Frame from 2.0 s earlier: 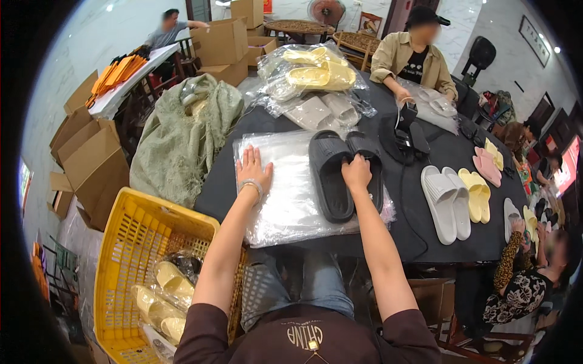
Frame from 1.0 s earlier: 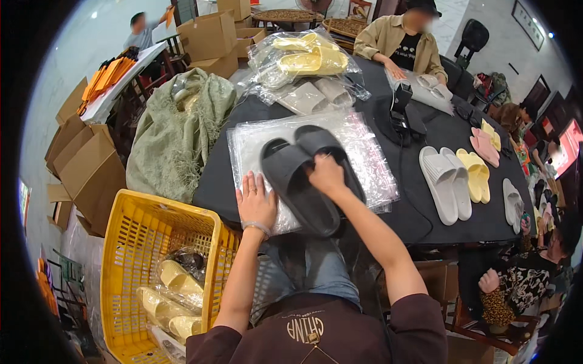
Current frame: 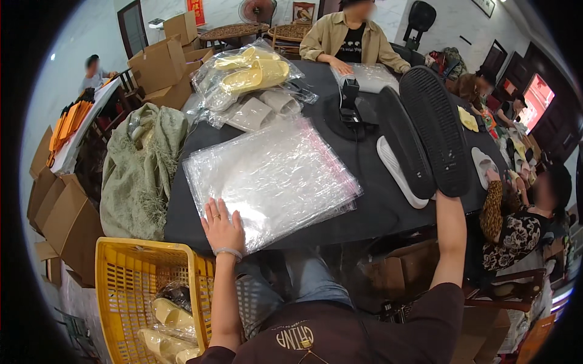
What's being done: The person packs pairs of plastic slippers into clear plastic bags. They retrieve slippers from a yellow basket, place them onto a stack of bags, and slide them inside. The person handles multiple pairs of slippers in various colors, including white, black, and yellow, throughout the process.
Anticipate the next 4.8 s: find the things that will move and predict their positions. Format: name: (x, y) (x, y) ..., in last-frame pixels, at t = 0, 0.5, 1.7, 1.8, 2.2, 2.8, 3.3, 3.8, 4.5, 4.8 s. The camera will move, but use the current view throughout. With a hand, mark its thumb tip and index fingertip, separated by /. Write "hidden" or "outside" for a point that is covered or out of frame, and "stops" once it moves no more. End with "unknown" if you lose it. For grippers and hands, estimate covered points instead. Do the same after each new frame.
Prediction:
pair of black slippers: (424, 132) (380, 180) (397, 168) stops
stack of clear plastic bags: (271, 182) (270, 183) (270, 183) (270, 183) (270, 183) (260, 188) (263, 179) (261, 179) (256, 184) (256, 184)
left hand: (233, 216)/(216, 203) (233, 216)/(216, 202) (230, 215)/(215, 202) (230, 215)/(215, 201) (232, 216)/(217, 202) (224, 210)/(205, 201) (212, 182)/(195, 181) (217, 193)/(208, 176) (209, 220)/(202, 209) (139, 315)/(132, 310)
right hand: (397, 149)/(390, 147) (385, 175)/(380, 170) (390, 224)/(390, 217) (385, 230)/(385, 221) (381, 230)/(378, 218) (310, 174)/(328, 156) (307, 164)/(331, 150) (283, 153)/(287, 138) (284, 162)/(281, 157) (280, 161)/(279, 156)

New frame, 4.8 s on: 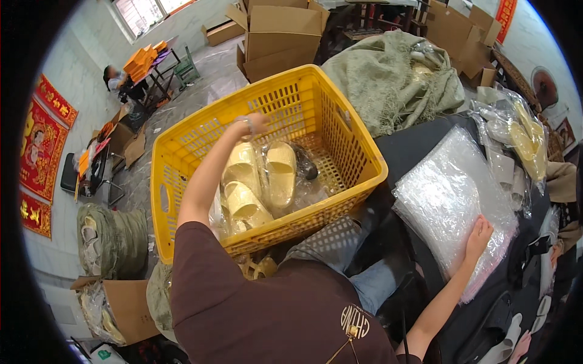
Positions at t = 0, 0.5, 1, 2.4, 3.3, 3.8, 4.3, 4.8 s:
pair of white slippers: (217, 211) (217, 211) (206, 194) (459, 212) (473, 216) (468, 219) stops
clear plastic bag: (217, 211) (217, 211) (203, 196) (464, 215) (474, 224) (469, 226) (465, 222) (464, 222)
left hand: (271, 132)/(271, 123) (208, 203)/(203, 198) (192, 181)/(192, 181) (507, 174)/(501, 171) (430, 158)/(426, 161) (429, 173)/(422, 170) (428, 176)/(430, 164) (429, 176)/(432, 165)
right hand: (481, 222)/(482, 218) (482, 225)/(485, 220) (480, 223)/(483, 219) (479, 226)/(483, 223) (490, 231)/(496, 227) (514, 265)/(515, 252) (483, 260)/(504, 244) (509, 239)/(507, 241)

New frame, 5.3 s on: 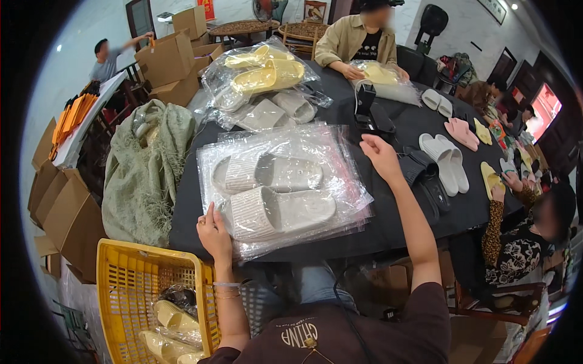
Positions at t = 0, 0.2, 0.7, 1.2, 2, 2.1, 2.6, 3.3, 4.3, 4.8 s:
right hand: (362, 146)/(363, 138) (388, 177)/(385, 173) (378, 220)/(378, 215) (384, 218)/(384, 216) stops

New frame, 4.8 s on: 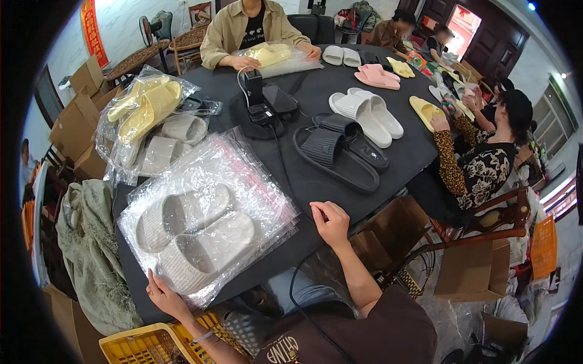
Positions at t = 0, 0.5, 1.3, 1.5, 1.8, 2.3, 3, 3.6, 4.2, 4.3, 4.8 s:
pair of white slippers: (195, 238) (195, 238) (195, 238) (195, 238) (195, 238) (184, 219) (201, 182) (199, 231) stops
clear plastic bag: (208, 224) (208, 224) (208, 224) (206, 223) (202, 222) (197, 210) (216, 168) (207, 223) stops
left hand: (155, 278)/(148, 270) (155, 278)/(148, 269) (160, 278)/(153, 270) (160, 276)/(153, 269) (160, 276)/(154, 269) (155, 282)/(155, 272) (166, 283)/(157, 282) (166, 284)/(154, 276) (163, 295)/(153, 288) (169, 295)/(159, 286) (157, 264)/(147, 251)

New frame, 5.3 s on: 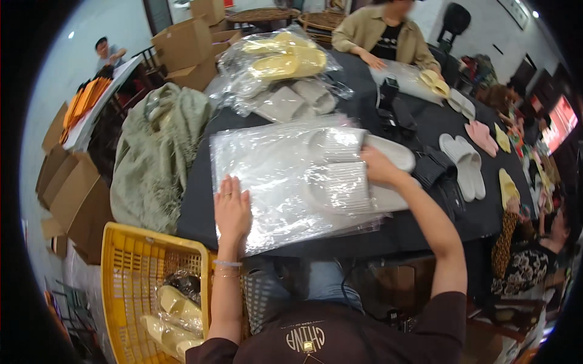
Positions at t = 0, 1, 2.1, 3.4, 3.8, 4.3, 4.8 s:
pair of white slippers: (353, 171) (290, 186) (334, 172) (432, 189) (448, 188) stops
left hand: (246, 193)/(234, 179) (251, 198)/(239, 181) (242, 155)/(229, 142) unknown
right hand: (358, 169)/(354, 163) (289, 178)/(294, 174) (333, 158)/(340, 156) (437, 186)/(440, 183) (446, 181)/(452, 181) (445, 177)/(461, 173) (297, 163)/(298, 151)

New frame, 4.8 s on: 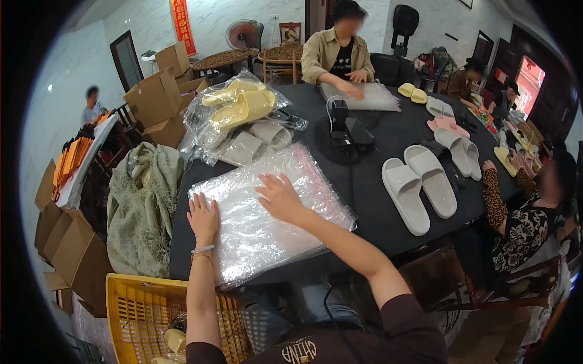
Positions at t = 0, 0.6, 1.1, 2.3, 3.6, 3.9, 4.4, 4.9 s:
bagged pair of yellow slippers: outside outside outside outside outside (188, 356) (182, 352) (99, 295)
right hand: (262, 200)/(260, 188) (277, 200)/(276, 192) (276, 200)/(275, 192) (280, 200)/(278, 191) (288, 188)/(285, 180) (288, 190)/(285, 182) (287, 194)/(284, 186) (281, 199)/(279, 190)

